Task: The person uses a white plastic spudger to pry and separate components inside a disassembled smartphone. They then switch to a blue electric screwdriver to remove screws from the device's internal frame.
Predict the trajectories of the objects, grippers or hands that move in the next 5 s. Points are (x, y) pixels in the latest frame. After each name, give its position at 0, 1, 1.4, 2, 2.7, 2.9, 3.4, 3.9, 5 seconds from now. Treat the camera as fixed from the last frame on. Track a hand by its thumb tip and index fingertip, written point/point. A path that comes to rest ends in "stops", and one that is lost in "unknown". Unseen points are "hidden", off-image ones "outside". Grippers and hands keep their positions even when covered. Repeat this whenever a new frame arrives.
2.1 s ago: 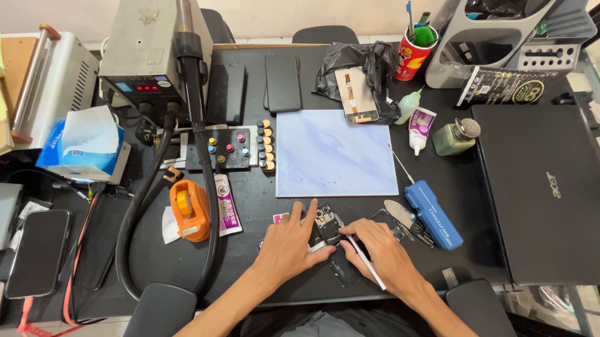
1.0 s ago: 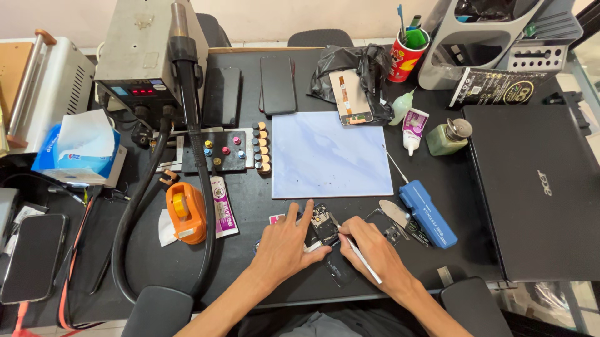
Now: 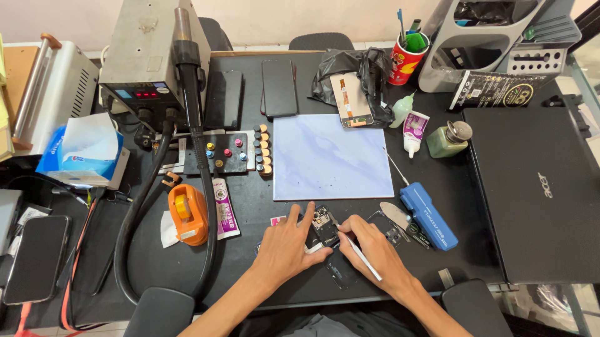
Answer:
right hand: (340, 240)/(346, 231) (341, 238)/(348, 231) (345, 241)/(352, 235) (340, 236)/(346, 229) (341, 232)/(339, 223) (337, 236)/(338, 225) (337, 239)/(337, 228) (336, 241)/(337, 228) (346, 234)/(352, 220)

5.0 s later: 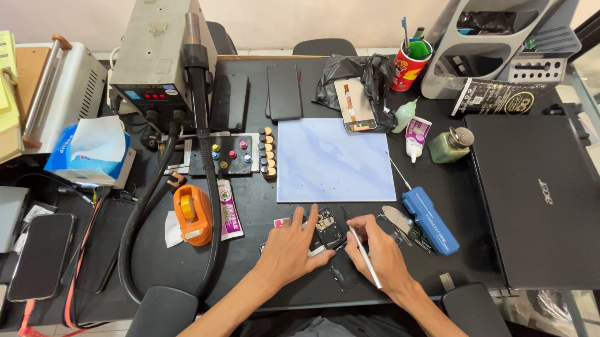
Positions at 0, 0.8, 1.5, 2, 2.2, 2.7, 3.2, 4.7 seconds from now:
right hand: (347, 238)/(353, 224) (342, 247)/(344, 236) stops

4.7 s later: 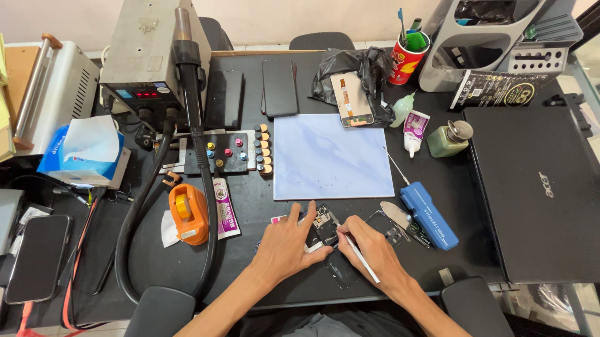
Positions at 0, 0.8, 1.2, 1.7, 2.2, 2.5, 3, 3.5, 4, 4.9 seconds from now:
thin white pry tool: (356, 251) (357, 246) (359, 255) (359, 254) (358, 251) (358, 250) (359, 248) (361, 249) (360, 242) (349, 234)
left hand: (329, 252)/(311, 204) (330, 252)/(312, 204) (329, 252)/(311, 203) (330, 251)/(311, 202) (330, 251)/(311, 202) (330, 251)/(312, 203) (330, 251)/(313, 201) (330, 251)/(312, 202) (330, 253)/(314, 205) (309, 214)/(311, 207)
right hand: (339, 239)/(346, 231) (339, 233)/(345, 227) (341, 242)/(348, 234) (341, 242)/(348, 232) (340, 239)/(348, 231) (340, 238)/(346, 231) (340, 234)/(347, 230) (341, 232)/(347, 228) (340, 227)/(346, 222) (354, 233)/(341, 216)

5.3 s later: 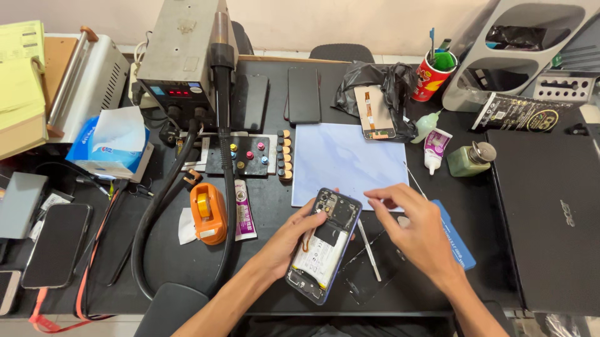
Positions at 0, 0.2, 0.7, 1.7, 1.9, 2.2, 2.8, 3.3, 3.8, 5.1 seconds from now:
opened smartphone with exposed battery: (323, 246) (323, 240) (322, 246) (322, 250) (322, 249) (323, 249) (320, 252) (320, 256) stops
left hand: (323, 214)/(336, 195) (318, 207)/(334, 187) (311, 206)/(345, 237) (317, 211)/(347, 244) (318, 210)/(347, 245) (315, 206)/(350, 229) (317, 208)/(347, 245) (320, 212)/(343, 243) stops
right hand: (372, 204)/(370, 192) (352, 197)/(348, 183) (336, 206)/(335, 195) (337, 213)/(346, 204) (342, 209)/(346, 203) (360, 193)/(362, 200) (343, 206)/(343, 199) (343, 213)/(349, 208) (341, 216)/(349, 206) (340, 218)/(349, 209)

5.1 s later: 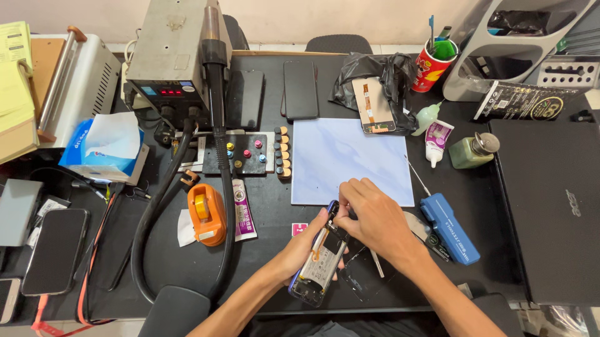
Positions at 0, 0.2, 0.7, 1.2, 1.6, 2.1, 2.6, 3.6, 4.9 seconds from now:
left hand: (322, 211)/(344, 243) (322, 211)/(345, 241) (318, 206)/(351, 235) (317, 205)/(349, 236) (317, 205)/(351, 239) (318, 207)/(351, 235) (319, 205)/(351, 239) (319, 207)/(354, 239) (326, 214)/(363, 237)
right hand: (340, 215)/(348, 206) (344, 213)/(352, 203) (343, 206)/(331, 202) (340, 202)/(331, 201) (339, 200)/(331, 202) (340, 202)/(332, 203) (339, 201)/(333, 203) (335, 198)/(337, 210) (339, 210)/(342, 220)

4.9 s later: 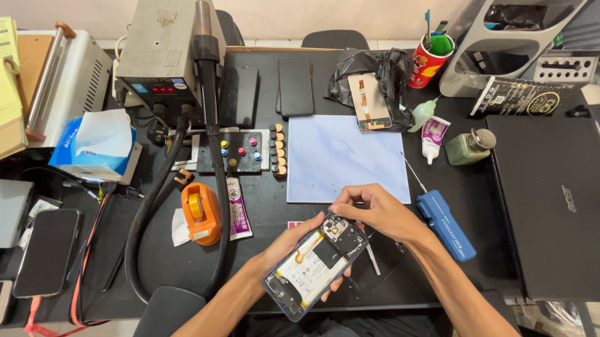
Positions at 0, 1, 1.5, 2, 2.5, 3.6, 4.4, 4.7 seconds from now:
left hand: (321, 213)/(359, 235) (318, 210)/(348, 246) (317, 209)/(347, 246) (317, 209)/(345, 245) (314, 206)/(345, 240) (315, 211)/(344, 240) (314, 207)/(344, 239) (314, 207)/(341, 243)
right hand: (334, 208)/(337, 219) (333, 205)/(337, 198) (335, 203)/(340, 199) (338, 204)/(339, 208) (345, 203)/(347, 201) (330, 243)/(332, 240) (338, 229)/(342, 221) (333, 239)/(336, 230)

